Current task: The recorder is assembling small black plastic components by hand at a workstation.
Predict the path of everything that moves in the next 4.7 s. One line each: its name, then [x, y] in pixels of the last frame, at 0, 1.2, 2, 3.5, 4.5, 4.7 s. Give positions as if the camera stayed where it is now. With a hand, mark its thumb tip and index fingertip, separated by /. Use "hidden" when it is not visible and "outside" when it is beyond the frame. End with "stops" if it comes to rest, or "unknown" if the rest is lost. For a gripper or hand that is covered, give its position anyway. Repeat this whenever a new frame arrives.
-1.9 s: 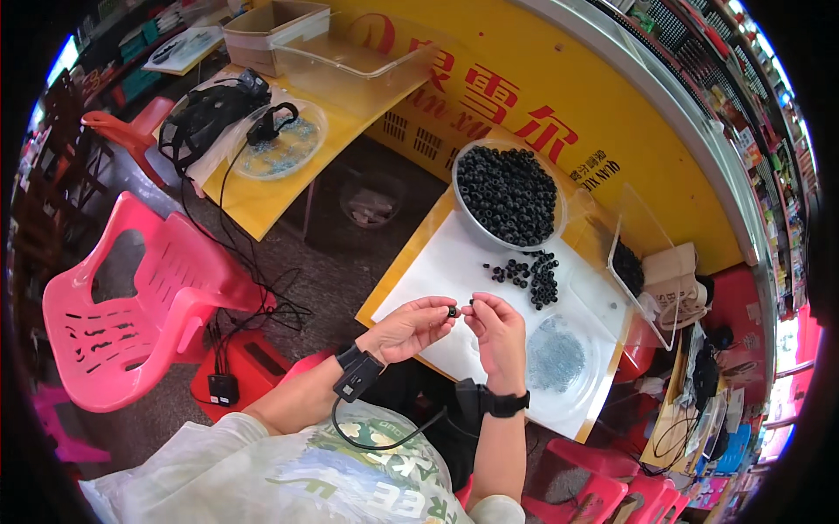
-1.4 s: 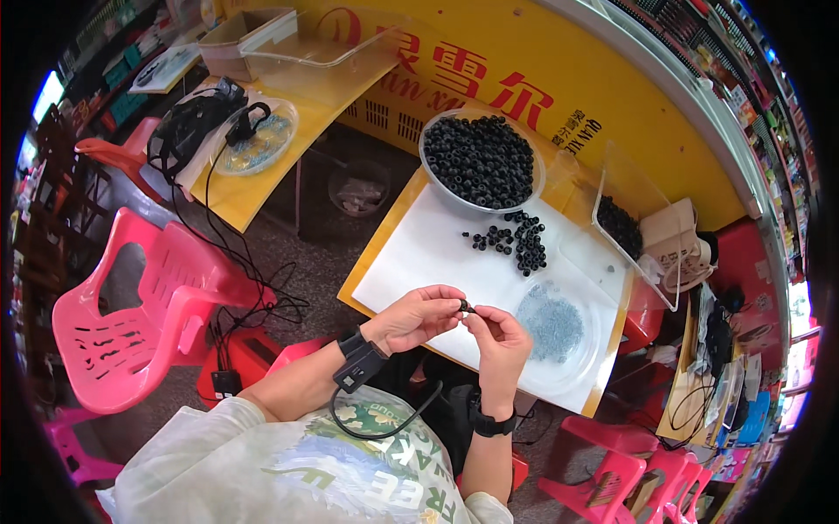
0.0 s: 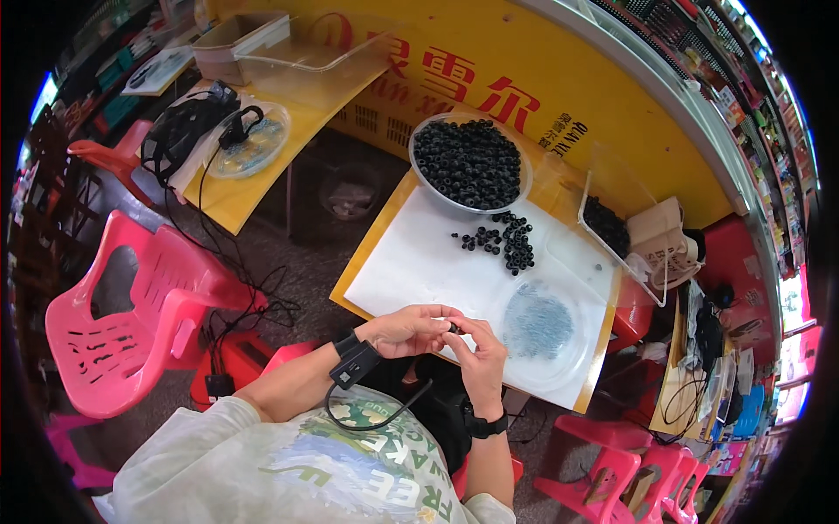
black plastic cap: hidden [460, 277] [442, 298] [423, 286] [457, 305] [456, 305]
small black plastic insert: hidden hidden [468, 245] [470, 241] [462, 310] [458, 310]
left hand: [448, 322]/[460, 316] [439, 288]/[449, 280] [435, 295]/[443, 291] [413, 281]/[424, 281] [449, 299]/[455, 297] [449, 299]/[455, 297]
right hand: [451, 336]/[454, 320] [461, 286]/[465, 275] [564, 346]/[569, 344] [469, 250]/[475, 246] [464, 317]/[471, 310] [459, 318]/[466, 312]

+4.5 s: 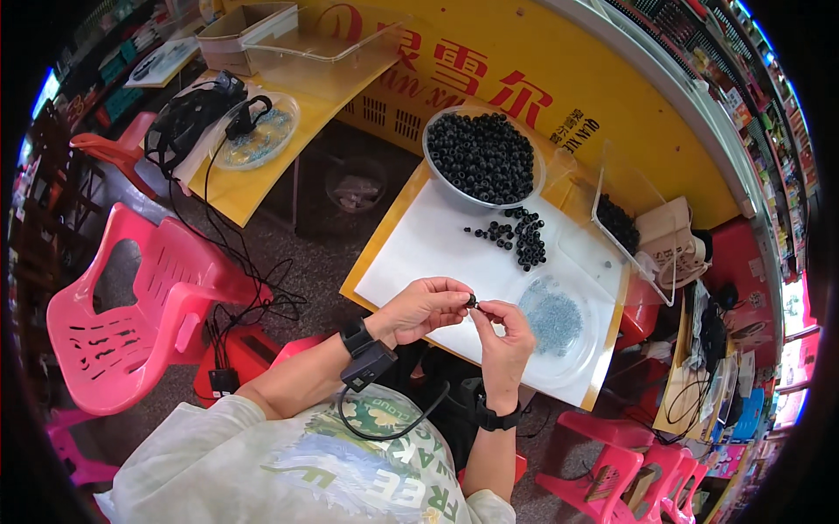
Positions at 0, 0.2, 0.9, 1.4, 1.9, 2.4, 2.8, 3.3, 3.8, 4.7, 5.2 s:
black plastic cap: [471, 301] [469, 302] [463, 312] [455, 327] [446, 336] [456, 320] [455, 317] [456, 317] [456, 325] [452, 335] hidden
small black plastic insert: [476, 307] [472, 307] [465, 316] [458, 328] [450, 337] [459, 324] [458, 321] [460, 322] [459, 329] [456, 336] hidden
left hand: [462, 295]/[468, 293] [462, 295]/[468, 293] [459, 305]/[463, 304] [455, 322]/[461, 309] [448, 330]/[455, 319] [449, 314]/[457, 312] [449, 310]/[455, 309] [450, 309]/[456, 310] [453, 317]/[458, 316] [449, 325]/[457, 322] [441, 281]/[458, 287]
right hand: [477, 314]/[485, 306] [472, 315]/[480, 309] [458, 323]/[470, 313] [450, 336]/[459, 319] [441, 344]/[448, 327] [454, 330]/[465, 324] [455, 328]/[463, 323] [461, 329]/[466, 320] [454, 335]/[463, 325] [450, 341]/[453, 330] [540, 239]/[541, 229]

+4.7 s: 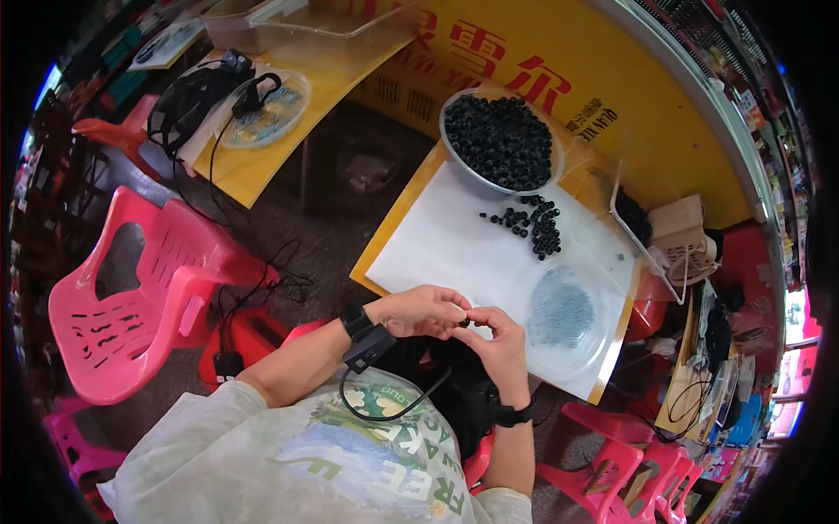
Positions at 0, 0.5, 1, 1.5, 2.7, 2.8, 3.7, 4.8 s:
black plastic cap: hidden hidden [494, 231] [466, 284] [466, 289] [470, 291] [519, 315] [436, 260]
tiny metal spring: hidden hidden hidden hidden [586, 325] [588, 326] [528, 318] hidden
left hand: [461, 312]/[468, 309] [453, 266]/[471, 273] [454, 268]/[468, 270] [459, 281]/[466, 274] [460, 285]/[468, 282] unknown
right hand: [461, 329]/[465, 318] [557, 227]/[558, 217] [491, 240]/[495, 226] [554, 327]/[556, 317] [592, 328]/[594, 327] [593, 331]/[595, 330] [533, 327]/[539, 319] [486, 218]/[486, 213]

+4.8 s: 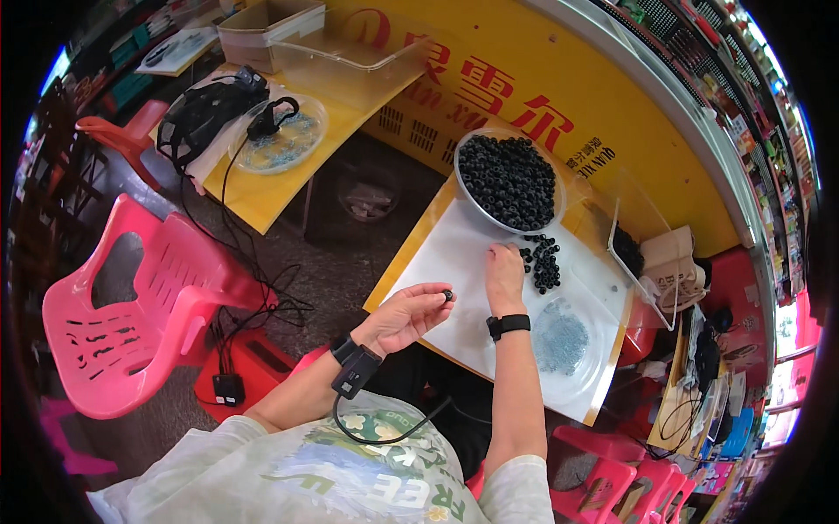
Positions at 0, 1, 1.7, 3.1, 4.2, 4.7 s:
black plastic cap: [448, 295] [480, 312] [478, 343] hidden hidden hidden
small black plastic insert: hidden [485, 318] [480, 345] hidden hidden hidden
left hand: [439, 297]/[448, 287] [472, 313]/[482, 304] [475, 340]/[493, 315] [473, 316]/[484, 315] [470, 322]/[473, 324] [468, 313]/[471, 315]
right hand: [491, 253]/[491, 248] [487, 325]/[493, 316] [475, 351]/[478, 330] [524, 271]/[529, 260] [480, 331]/[478, 327] [478, 330]/[482, 319]

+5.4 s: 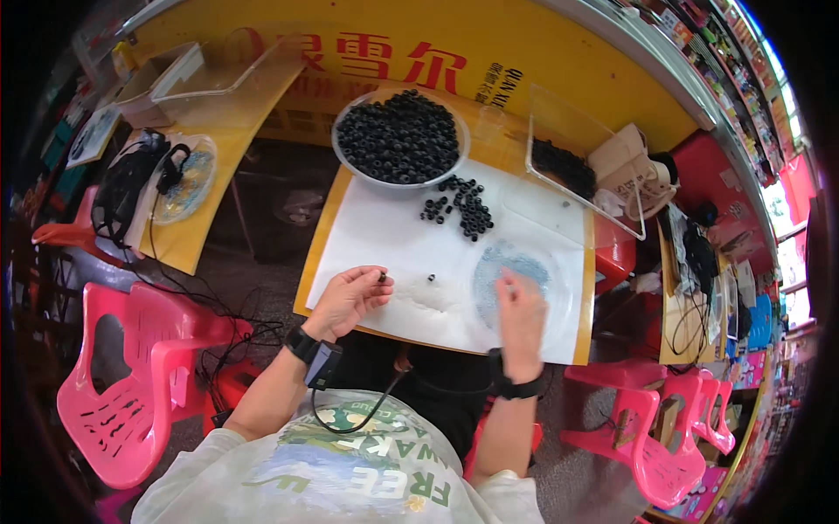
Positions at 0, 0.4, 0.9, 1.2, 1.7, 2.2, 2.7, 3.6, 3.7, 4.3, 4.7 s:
black plastic cap: [381, 278] [386, 275] [409, 283] [421, 292] [423, 292] [413, 293] [404, 288] [402, 285] [405, 287] [411, 292] [409, 298]
small black plastic insert: [431, 278] [431, 278] [431, 278] [431, 278] [431, 278] [431, 278] [431, 278] [430, 284] [428, 288] [413, 298] [412, 301]
left hand: [374, 272]/[384, 272] [378, 271]/[386, 269] [399, 280]/[412, 276] [412, 289]/[423, 286] [414, 290]/[425, 285] [405, 290]/[415, 284] [393, 287]/[404, 281] [392, 286]/[404, 279] [394, 287]/[406, 280] [401, 294]/[412, 284] [400, 294]/[413, 288]
right hand: [501, 286]/[507, 273] [566, 269]/[567, 264] [570, 281]/[571, 278] [533, 287]/[537, 278] [429, 299]/[430, 287] [417, 306]/[417, 285] [447, 284]/[445, 270] [432, 289]/[429, 277] [431, 294]/[428, 278] [417, 305]/[421, 297] [411, 309]/[420, 300]

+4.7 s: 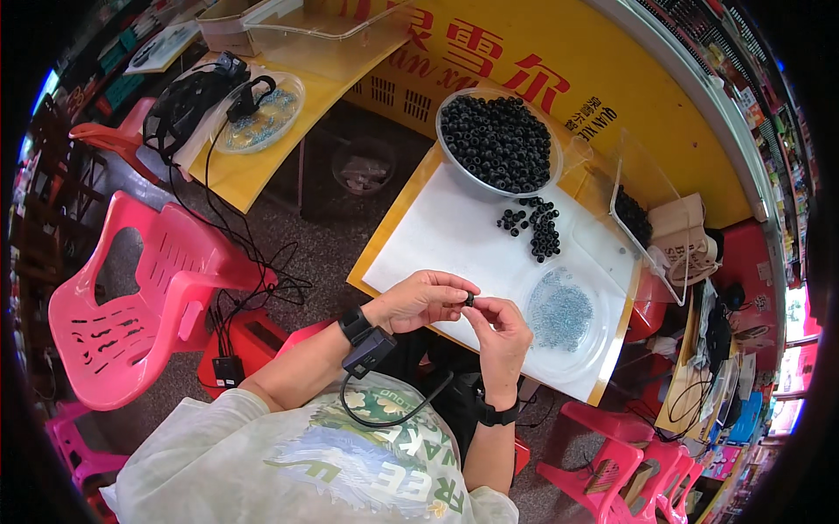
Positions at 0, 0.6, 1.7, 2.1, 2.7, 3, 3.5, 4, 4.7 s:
black plastic cap: hidden hidden hidden [522, 234] [471, 307] [464, 300] [467, 297] [491, 310] [466, 284]
tiny metal spring: hidden hidden hidden hidden hidden hidden [588, 320] [500, 315] hidden
left hand: [462, 293]/[474, 290] [460, 298]/[468, 296] [462, 281]/[476, 285] [457, 276]/[473, 282] [463, 294]/[470, 296] [458, 293]/[466, 291] [459, 296]/[467, 289] [482, 307]/[492, 300] [458, 284]/[464, 277]
right hand: [470, 310]/[480, 303] [463, 316]/[470, 312] [588, 269]/[587, 251] [524, 239]/[526, 230] [473, 316]/[478, 295] [594, 321]/[598, 315] [591, 324]/[595, 320] [508, 322]/[513, 317] [519, 254]/[519, 247]

